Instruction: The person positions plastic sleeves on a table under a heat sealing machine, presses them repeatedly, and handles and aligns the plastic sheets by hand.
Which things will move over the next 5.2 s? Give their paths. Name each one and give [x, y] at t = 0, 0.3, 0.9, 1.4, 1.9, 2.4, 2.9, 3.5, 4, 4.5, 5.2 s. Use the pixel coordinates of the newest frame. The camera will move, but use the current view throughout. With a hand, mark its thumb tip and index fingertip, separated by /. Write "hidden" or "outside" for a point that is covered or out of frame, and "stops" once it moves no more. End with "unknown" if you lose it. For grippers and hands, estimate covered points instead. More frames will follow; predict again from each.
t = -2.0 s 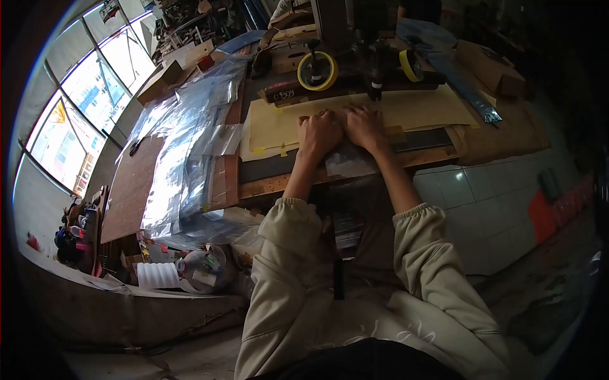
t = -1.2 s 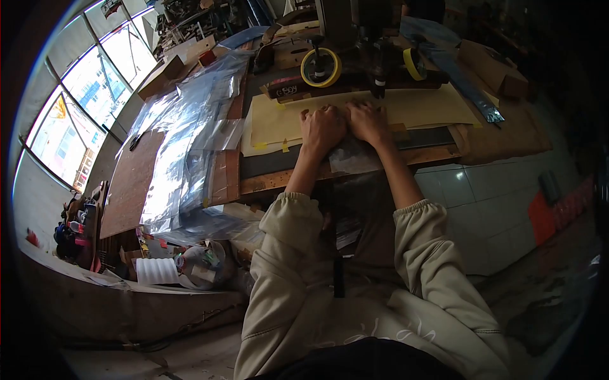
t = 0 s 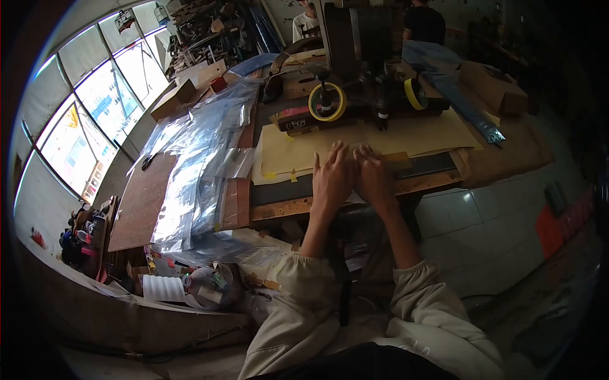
clear plastic sleeve: [354, 188] [355, 193] [355, 195] [355, 195] [355, 195] [355, 194] [355, 195] [356, 196] [357, 197] [363, 201] [363, 199]
left hand: [348, 162]/[346, 146] [349, 169]/[349, 160] [349, 170]/[347, 164] [350, 171]/[347, 164] [349, 170]/[348, 163] [349, 170]/[347, 164] [349, 170]/[347, 164] [349, 171]/[348, 167] [351, 177]/[350, 171] [355, 194]/[354, 186] [355, 194]/[354, 190]
right hand: [354, 160]/[358, 151] [356, 163]/[357, 159] [355, 163]/[359, 163] [355, 163]/[359, 163] [355, 163]/[358, 163] [355, 163]/[359, 163] [355, 163]/[359, 163] [355, 165]/[358, 164] [359, 170]/[363, 170] [352, 152]/[355, 148] [340, 143]/[337, 135]

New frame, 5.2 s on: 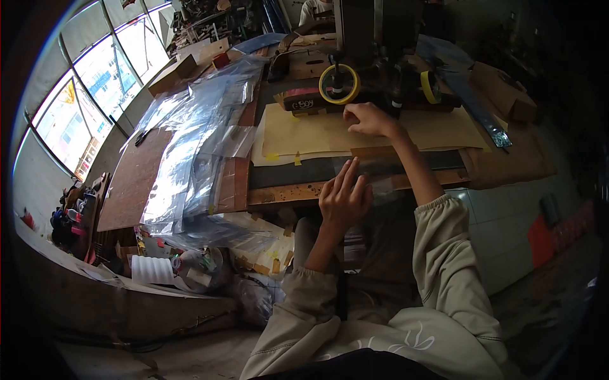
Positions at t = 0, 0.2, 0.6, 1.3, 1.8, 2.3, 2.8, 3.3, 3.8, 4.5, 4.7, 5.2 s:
clear plastic sleeve: [371, 190] [373, 191] [374, 190] [380, 184] [372, 195] [374, 197] [362, 182] [362, 184] [363, 184] [357, 186] [356, 186] [358, 192]
left hand: [364, 184]/[363, 179] [364, 184]/[364, 180] [365, 184]/[363, 175] [370, 185]/[359, 182] [341, 175]/[336, 180] [378, 183]/[345, 144] [350, 150]/[341, 135] [348, 151]/[344, 133] [346, 145]/[344, 130] [357, 154]/[339, 131] [355, 149]/[338, 124] [344, 234]/[326, 222]
right hand: [350, 128]/[347, 120] [348, 130]/[344, 123] [346, 114]/[347, 116] [369, 138]/[360, 125] [387, 196]/[386, 156] [383, 157]/[391, 140] [358, 139]/[356, 130] [360, 139]/[356, 136] [363, 140]/[363, 135] [356, 163]/[371, 150] [356, 156]/[368, 147] [360, 159]/[370, 145]

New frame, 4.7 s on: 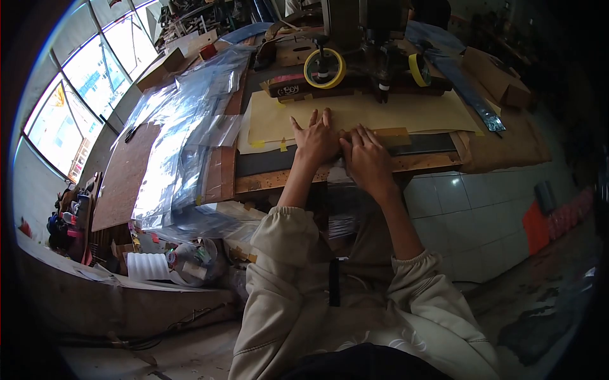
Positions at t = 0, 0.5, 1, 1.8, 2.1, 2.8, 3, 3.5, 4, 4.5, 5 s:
left hand: [342, 133]/[324, 109] [333, 220]/[314, 208] [351, 191]/[352, 193] [350, 213]/[353, 219] [352, 200]/[355, 210] [351, 194]/[353, 207] [351, 194]/[351, 205] [351, 197]/[346, 203] [337, 139]/[336, 132] stops
right hand: [342, 140]/[355, 130] [347, 142]/[357, 128] [338, 137]/[347, 130] [333, 127]/[344, 112] [333, 120]/[343, 106] [332, 118]/[343, 105] [333, 117]/[343, 106] [333, 117]/[343, 109] [336, 112]/[345, 103] [335, 118]/[344, 125] [333, 119]/[344, 125]

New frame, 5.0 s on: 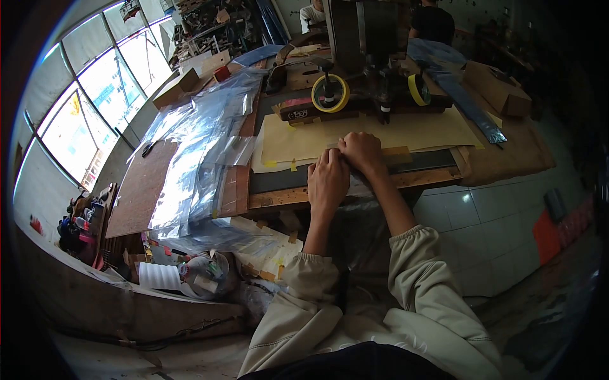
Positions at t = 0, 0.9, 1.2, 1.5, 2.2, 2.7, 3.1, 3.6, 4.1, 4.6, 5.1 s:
clear plastic sleeve: [356, 188] [357, 189] [357, 189] [357, 189] [356, 189] [357, 189] [356, 188] [354, 188] [360, 207] [356, 204] [355, 203]
right hand: [339, 140]/[349, 145] [341, 140]/[349, 146] [339, 140]/[349, 145] [339, 140]/[349, 145] [340, 141]/[349, 146] [341, 140]/[349, 146] [340, 142]/[349, 148] [344, 151]/[352, 153] [357, 152]/[361, 152] [347, 150]/[343, 136] [349, 149]/[345, 134]

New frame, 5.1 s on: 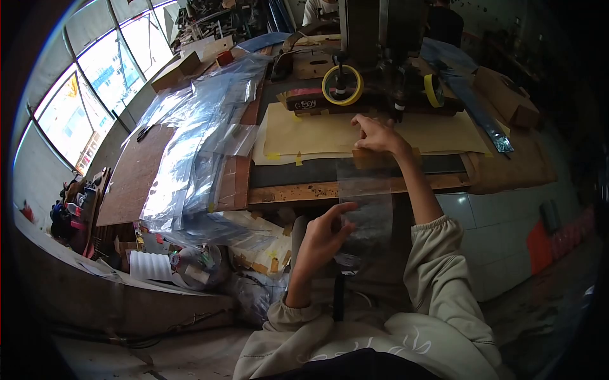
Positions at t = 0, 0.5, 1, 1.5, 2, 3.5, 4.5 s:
clear plastic sleeve: [364, 205] [366, 207] [370, 190] [362, 177] stops
left hand: [352, 227]/[352, 206] [353, 226]/[354, 205] [356, 189]/[354, 178] [351, 167]/[345, 160] [349, 166]/[343, 160] [345, 153]/[339, 148] [345, 151]/[339, 147]
right hand: [358, 146]/[355, 129] [352, 185]/[363, 160] [350, 155]/[358, 142] [346, 139]/[352, 130] [345, 138]/[350, 127] [343, 130]/[348, 122] [344, 129]/[349, 119]

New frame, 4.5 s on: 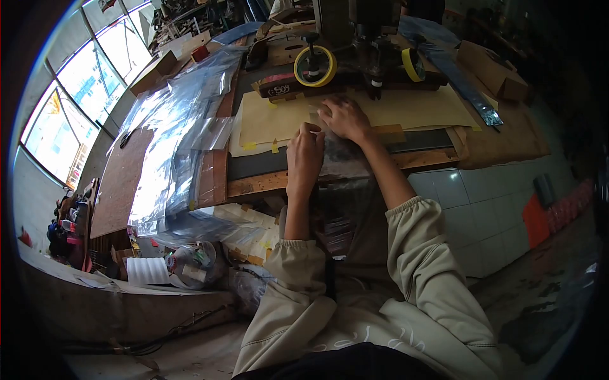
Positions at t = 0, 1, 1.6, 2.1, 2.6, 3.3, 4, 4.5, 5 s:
clear plastic sleeve: [341, 157] [335, 152] [337, 160] [337, 161] [338, 161] [337, 160] [338, 162] [339, 160] [349, 178]
left hand: [321, 133]/[314, 130] [322, 135]/[318, 131] [333, 145]/[333, 137] stops
right hand: [320, 111]/[325, 101] [333, 143]/[342, 123] [339, 146]/[344, 130] [338, 146]/[344, 132] [339, 147]/[343, 132] [339, 147]/[343, 131] [339, 147]/[343, 131] [338, 146]/[344, 131] [351, 160]/[354, 146]

